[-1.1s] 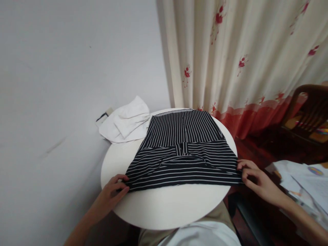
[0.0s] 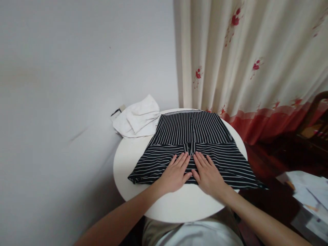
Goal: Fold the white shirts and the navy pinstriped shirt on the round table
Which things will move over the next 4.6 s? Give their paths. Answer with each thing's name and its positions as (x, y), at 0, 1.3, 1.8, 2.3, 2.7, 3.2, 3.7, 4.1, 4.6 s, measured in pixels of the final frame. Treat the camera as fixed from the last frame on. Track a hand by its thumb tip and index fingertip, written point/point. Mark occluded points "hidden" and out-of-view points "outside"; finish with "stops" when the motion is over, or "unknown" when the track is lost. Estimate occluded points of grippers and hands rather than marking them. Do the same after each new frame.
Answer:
navy pinstriped shirt: (191, 147) (190, 148) (190, 150) (192, 162) (192, 152) (192, 144) (190, 141) stops
left hand: (191, 173)/(191, 157) (138, 182)/(151, 176) (135, 184)/(146, 179) unknown
right hand: (193, 170)/(192, 155) (250, 188)/(240, 178) (252, 183)/(243, 178) (278, 188)/(270, 185) (251, 150)/(248, 151) (229, 137)/(230, 140) (223, 134)/(224, 135) (207, 131)/(204, 129) (223, 133)/(224, 135)

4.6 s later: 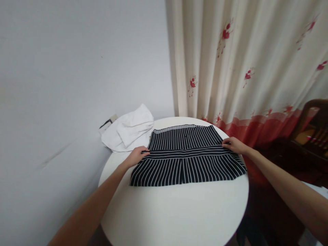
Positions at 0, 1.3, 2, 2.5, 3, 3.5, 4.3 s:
navy pinstriped shirt: (186, 155) (184, 155) (187, 157) (184, 172) stops
left hand: (150, 153)/(150, 153) (167, 168)/(169, 157) (132, 186)/(142, 181) (134, 171)/(138, 166) (150, 147)/(149, 142) (148, 142)/(150, 135) (155, 156)/(157, 149)
right hand: (222, 146)/(222, 147) (233, 159)/(233, 151) (234, 179)/(229, 178) (228, 173)/(223, 170) (216, 169)/(211, 160) stops

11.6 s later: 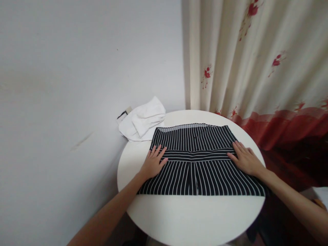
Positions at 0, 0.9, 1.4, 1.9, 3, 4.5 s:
navy pinstriped shirt: (196, 161) (194, 159) (195, 172) (195, 182) (192, 166) (189, 166)
left hand: (166, 158)/(166, 148) (142, 189)/(152, 177) (129, 202)/(144, 195) unknown
right hand: (229, 154)/(231, 143) (262, 190)/(246, 176) (284, 196)/(269, 187) (275, 155)/(271, 153) (212, 144)/(209, 137) (228, 165)/(224, 153)

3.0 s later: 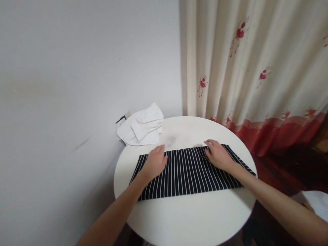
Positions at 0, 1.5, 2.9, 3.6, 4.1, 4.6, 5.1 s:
navy pinstriped shirt: (189, 171) (186, 170) (184, 172) (177, 171) stops
left hand: (165, 155)/(164, 146) (150, 185)/(152, 171) (192, 160)/(197, 155) (238, 165)/(241, 163) (234, 156)/(240, 159) (235, 159)/(242, 163) (234, 158)/(240, 161)
right hand: (207, 149)/(204, 143) (223, 169)/(219, 158) (246, 158)/(243, 160) (244, 163)/(241, 162) (245, 160)/(241, 159) (243, 165)/(238, 162) (244, 167)/(235, 165)

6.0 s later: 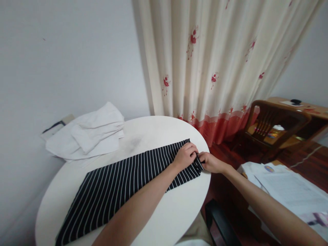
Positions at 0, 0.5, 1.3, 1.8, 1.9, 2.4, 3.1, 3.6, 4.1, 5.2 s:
navy pinstriped shirt: (139, 180) (139, 180) (139, 180) (140, 180) (139, 180) (139, 179) (142, 179) (140, 179) (159, 174) (148, 178)
left hand: (193, 152)/(198, 154) (193, 152)/(198, 154) (196, 156)/(201, 150) (196, 155)/(198, 152) (194, 154)/(196, 152) (186, 148)/(188, 138) (188, 154)/(191, 145) (185, 152)/(187, 144) (150, 167)/(149, 155) (154, 163)/(153, 154)
right hand: (198, 166)/(204, 170) (202, 162)/(202, 165) (204, 162)/(205, 166) (205, 165)/(205, 162) (207, 166)/(206, 163) (189, 155)/(185, 142) (193, 152)/(194, 142) (188, 150)/(187, 143) (186, 151)/(188, 144) (174, 153)/(176, 145)

